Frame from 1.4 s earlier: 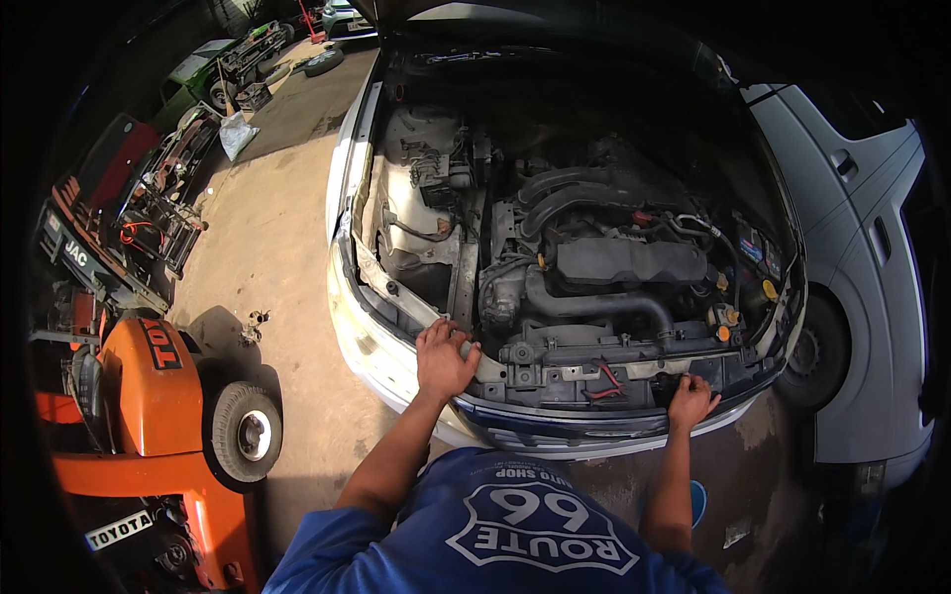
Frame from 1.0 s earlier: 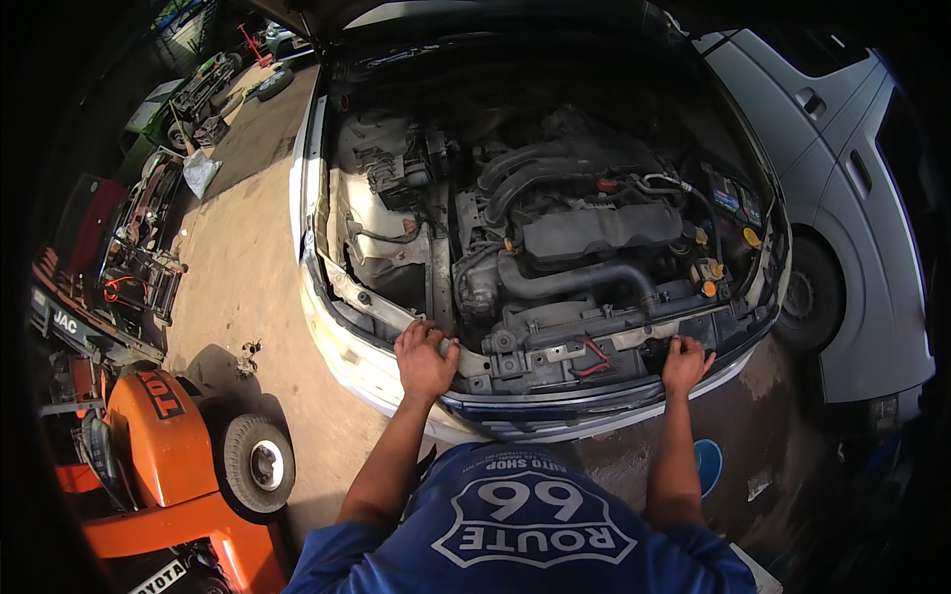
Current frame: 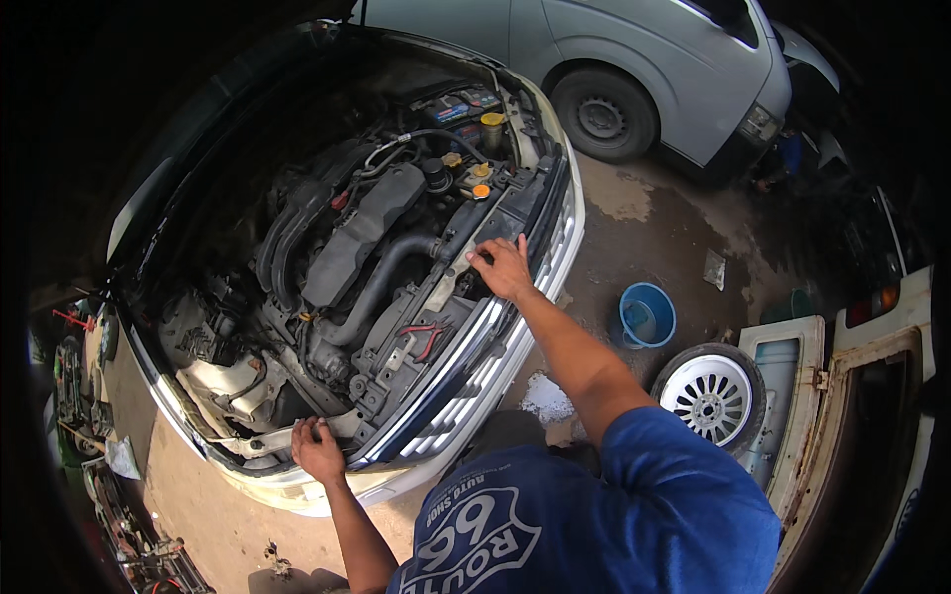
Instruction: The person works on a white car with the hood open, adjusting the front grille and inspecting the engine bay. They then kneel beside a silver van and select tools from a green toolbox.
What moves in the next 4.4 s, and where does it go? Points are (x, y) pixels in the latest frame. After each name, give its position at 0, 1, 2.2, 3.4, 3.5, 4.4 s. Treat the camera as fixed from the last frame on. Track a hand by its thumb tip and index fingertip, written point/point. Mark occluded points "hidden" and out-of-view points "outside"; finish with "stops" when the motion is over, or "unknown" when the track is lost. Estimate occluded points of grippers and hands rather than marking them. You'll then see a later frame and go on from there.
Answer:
left hand: (319, 423)/(314, 422) (469, 483)/(465, 488) (424, 539)/(424, 538) (464, 588)/(464, 586) (462, 587)/(462, 585) (264, 530)/(271, 524)
right hand: (469, 257)/(480, 252) (620, 413)/(623, 416) (554, 437)/(554, 433) (491, 475)/(495, 466) (491, 474)/(494, 465) (303, 446)/(304, 437)

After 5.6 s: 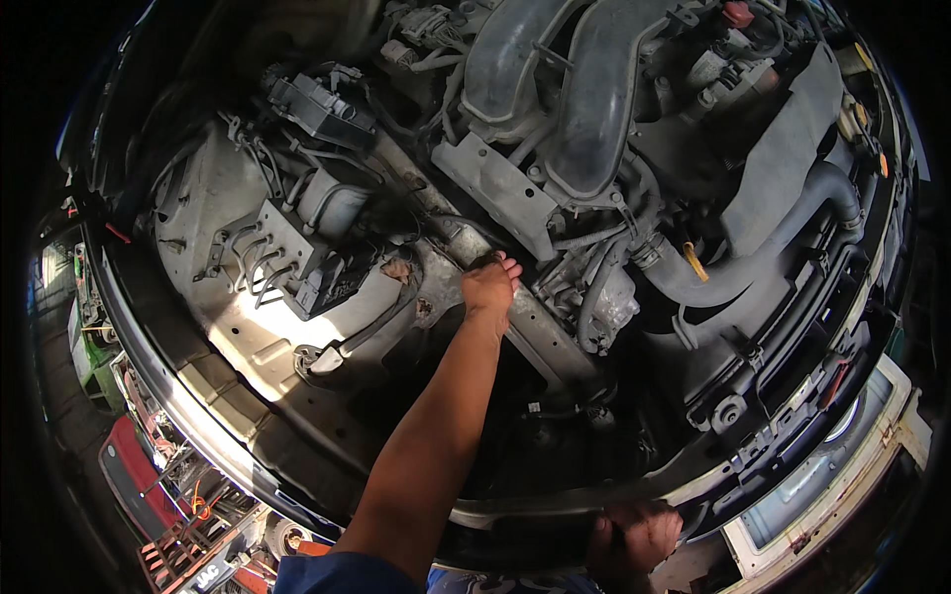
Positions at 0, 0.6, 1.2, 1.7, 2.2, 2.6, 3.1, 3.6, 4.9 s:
left hand: (496, 250)/(507, 250) (530, 240)/(545, 233) (539, 233)/(549, 232) (562, 223)/(556, 217) (570, 224)/(558, 218) (579, 227)/(561, 220) (576, 224)/(562, 218) (571, 225)/(559, 218) (485, 210)/(483, 212)
right hand: (600, 518)/(612, 510) (616, 527)/(631, 515) (633, 470)/(644, 454) (513, 248)/(498, 222) (524, 229)/(504, 207) (522, 220)/(505, 200) (520, 215)/(493, 196) (507, 218)/(492, 197) (437, 169)/(433, 150)

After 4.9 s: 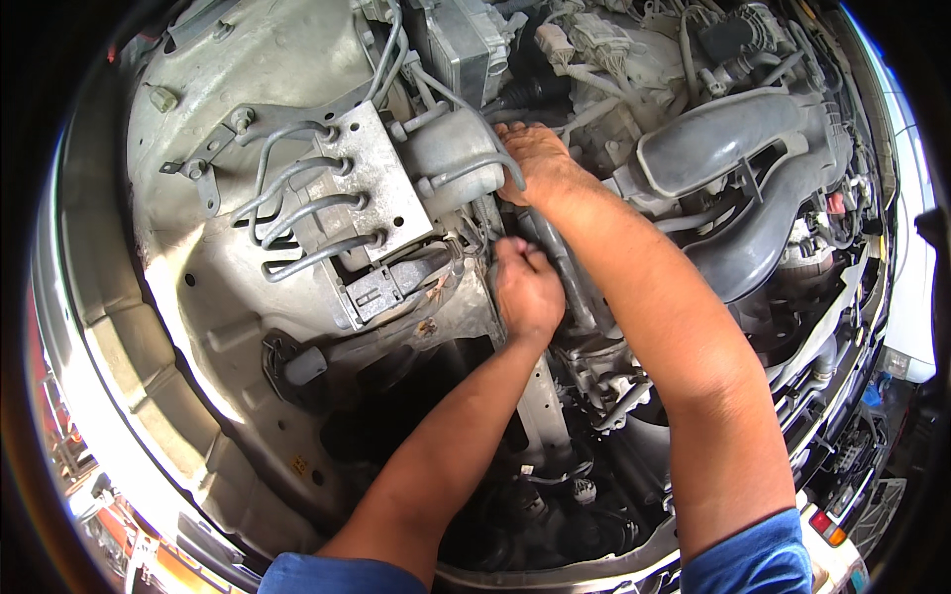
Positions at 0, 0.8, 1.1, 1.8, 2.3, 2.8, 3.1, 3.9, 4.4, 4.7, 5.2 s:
black wiring harness with plug connectors: (513, 119) (532, 134) (558, 163) (562, 136) (524, 165) (526, 166) (561, 175) (582, 166) (576, 169) (589, 174) (599, 182)
left hand: (531, 246)/(524, 245) (538, 204)/(522, 189) (529, 171)/(506, 153) (525, 161)/(513, 160) (557, 180)/(524, 159) (575, 148)/(561, 144) (576, 135)/(571, 137) (534, 154)/(547, 141) (545, 156)/(550, 144) (561, 158)/(554, 149) (567, 153)/(559, 141)
right hand: (497, 177)/(497, 154) (586, 137)/(553, 117) (598, 149)/(576, 139) (597, 161)/(583, 157) (597, 158)/(579, 102) (582, 273)/(605, 248) (629, 258)/(629, 223) (642, 198)/(625, 148) (648, 177)/(628, 143) (667, 173)/(655, 158) (559, 228)/(572, 197)

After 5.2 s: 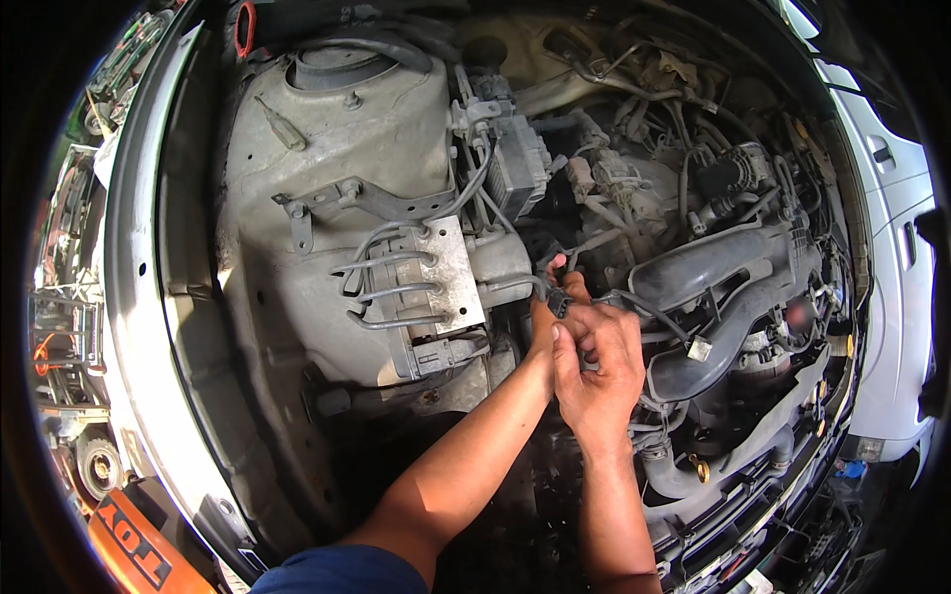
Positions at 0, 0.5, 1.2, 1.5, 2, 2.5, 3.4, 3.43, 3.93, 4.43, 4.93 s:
right hand: (561, 332)/(575, 310) (563, 327)/(574, 307) (683, 401)/(739, 358) (675, 371)/(694, 338) (642, 359)/(671, 310) (659, 370)/(682, 333) (637, 522)/(661, 492) (643, 521)/(666, 493) (642, 526)/(656, 506) (567, 525)/(574, 499) outside

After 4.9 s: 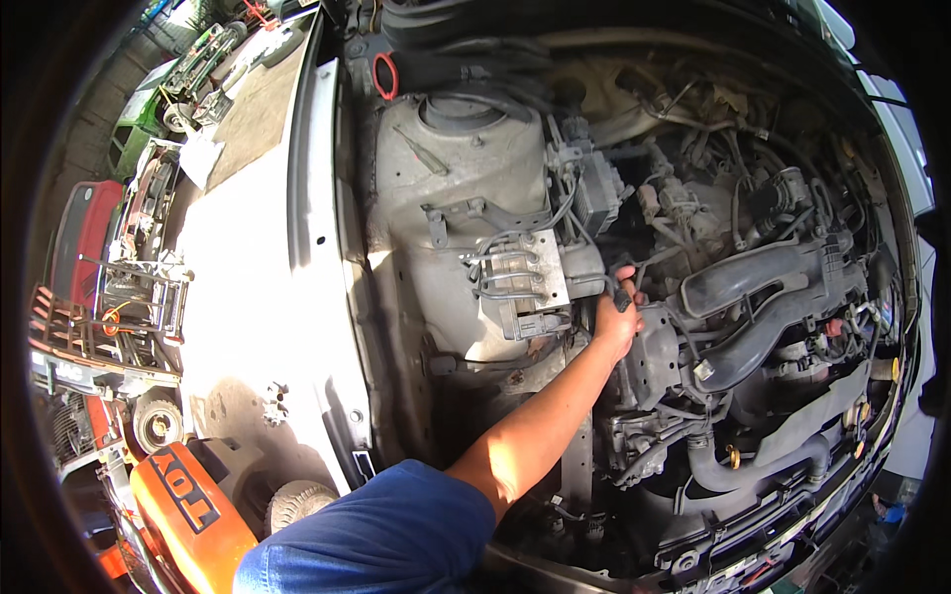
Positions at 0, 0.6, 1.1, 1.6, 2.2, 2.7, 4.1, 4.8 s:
left hand: (631, 279)/(633, 270) (622, 341)/(603, 331) (576, 202)/(607, 222) (479, 6)/(498, 9) (531, 31)/(535, 24) (520, 15)/(531, 14) (377, 374)/(398, 358) (423, 379)/(430, 356)
right hand: outside/(637, 588) (615, 591)/(641, 579) (623, 585)/(654, 571) (334, 239)/(337, 164) (303, 128)/(296, 74) (346, 132)/(345, 96) outside outside

